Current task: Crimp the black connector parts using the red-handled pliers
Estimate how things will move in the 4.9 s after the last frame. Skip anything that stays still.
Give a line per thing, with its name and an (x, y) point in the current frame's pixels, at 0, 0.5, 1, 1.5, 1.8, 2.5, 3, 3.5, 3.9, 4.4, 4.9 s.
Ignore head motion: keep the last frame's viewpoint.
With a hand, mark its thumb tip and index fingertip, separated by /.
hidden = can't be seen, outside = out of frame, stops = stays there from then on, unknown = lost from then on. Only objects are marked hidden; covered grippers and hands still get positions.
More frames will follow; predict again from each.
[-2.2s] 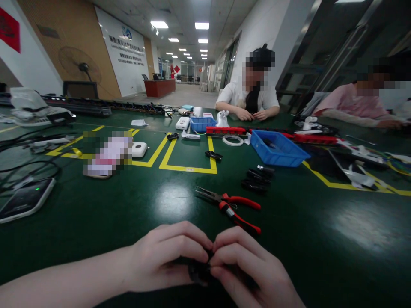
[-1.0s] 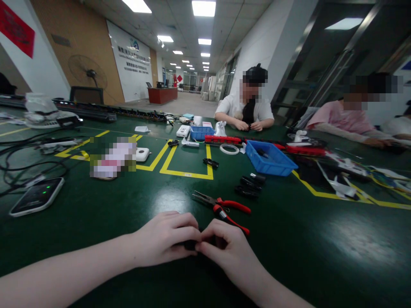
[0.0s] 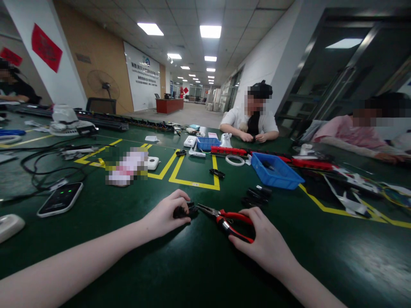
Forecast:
red-handled needle-nose pliers: (222, 218) (225, 217) (219, 223) (220, 220) (222, 223) (222, 228) (220, 228) (219, 229) (220, 229) (221, 227) (222, 225)
black connector part: (186, 211) (189, 217) (188, 215) (188, 215) (189, 216) (189, 219) (189, 219) (189, 219) (190, 218) (187, 216) (188, 219)
left hand: (189, 219)/(185, 214) (191, 224)/(190, 220) (186, 221)/(188, 216) (189, 222)/(190, 217) (189, 222)/(191, 217) (190, 228)/(190, 222) (189, 228)/(190, 222) (190, 228)/(191, 222) (192, 228)/(193, 221) (190, 225)/(198, 207) (191, 226)/(196, 217)
right hand: (232, 233)/(236, 214) (237, 235)/(238, 209) (235, 243)/(233, 214) (234, 238)/(231, 211) (231, 238)/(230, 215) (231, 241)/(231, 216) (230, 243)/(230, 217) (230, 244)/(230, 218) (229, 244)/(229, 217) (232, 241)/(230, 215) (233, 240)/(232, 214)

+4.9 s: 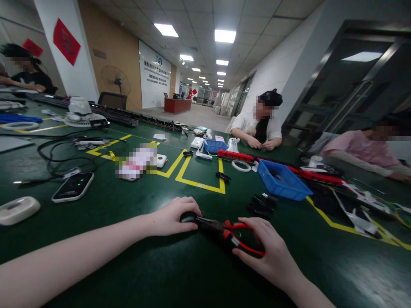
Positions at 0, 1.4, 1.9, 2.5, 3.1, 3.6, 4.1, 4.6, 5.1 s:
left hand: (197, 226)/(201, 219) (196, 227)/(196, 221) (196, 226)/(197, 220) (195, 226)/(197, 220) (194, 224)/(207, 212) (194, 224)/(202, 222) stops

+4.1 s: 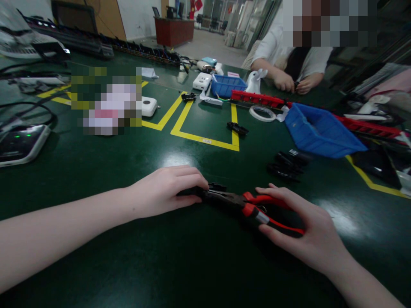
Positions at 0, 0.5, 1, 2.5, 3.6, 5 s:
black connector part: (200, 191) (200, 192) (200, 192) (213, 197) (211, 195) (202, 192)
left hand: (198, 197)/(208, 191) (198, 197)/(209, 194) (198, 198)/(210, 193) (199, 201)/(214, 199) (198, 201)/(214, 198) (198, 198)/(208, 191)
right hand: (261, 220)/(258, 190) (261, 220)/(260, 191) (261, 221)/(261, 191) (262, 234)/(264, 202) (256, 226)/(254, 200) (254, 223)/(252, 204)

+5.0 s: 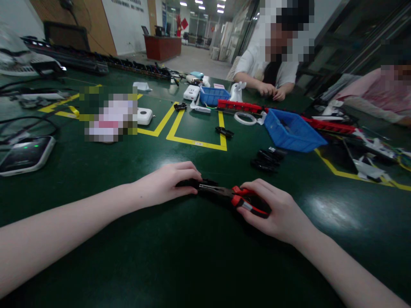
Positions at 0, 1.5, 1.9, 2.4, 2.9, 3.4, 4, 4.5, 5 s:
right hand: (240, 205)/(238, 191) (241, 208)/(239, 187) (248, 199)/(237, 185) (257, 198)/(240, 182) (252, 198)/(237, 191) (252, 198)/(237, 192) (253, 198)/(238, 191) (240, 208)/(236, 185) (241, 207)/(240, 188)

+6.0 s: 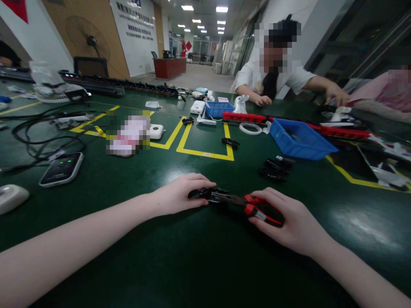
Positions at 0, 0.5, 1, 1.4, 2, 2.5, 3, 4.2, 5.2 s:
left hand: (206, 201)/(219, 186) (206, 209)/(219, 190) (206, 210)/(218, 195) (206, 208)/(218, 197) (204, 204)/(221, 194) (206, 204)/(219, 192) (207, 201)/(220, 191) (208, 202)/(220, 192) (207, 199)/(223, 188)

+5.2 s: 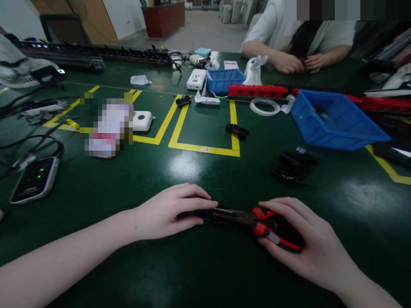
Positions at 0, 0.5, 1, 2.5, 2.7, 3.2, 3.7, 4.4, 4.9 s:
red-handled needle-nose pliers: (259, 222) (264, 220) (248, 234) (229, 183) (227, 185) (225, 190) (227, 192) (225, 197) (223, 191)
black connector part: (205, 214) (202, 209) (202, 213) (198, 204) (199, 201) (197, 202) (195, 202) (198, 205) (195, 200)
left hand: (200, 219)/(221, 206) (199, 221)/(212, 214) (199, 225)/(206, 217) (198, 210)/(201, 208) (199, 208)/(202, 207) (200, 214)/(203, 206) (198, 209)/(198, 208) (202, 219)/(201, 208) (204, 217)/(201, 203)
right hand: (264, 232)/(258, 204) (266, 230)/(262, 201) (255, 242)/(245, 216) (214, 190)/(222, 175) (222, 184)/(225, 179) (226, 182)/(226, 183) (227, 187)/(226, 184) (225, 186)/(225, 189) (226, 182)/(225, 187)

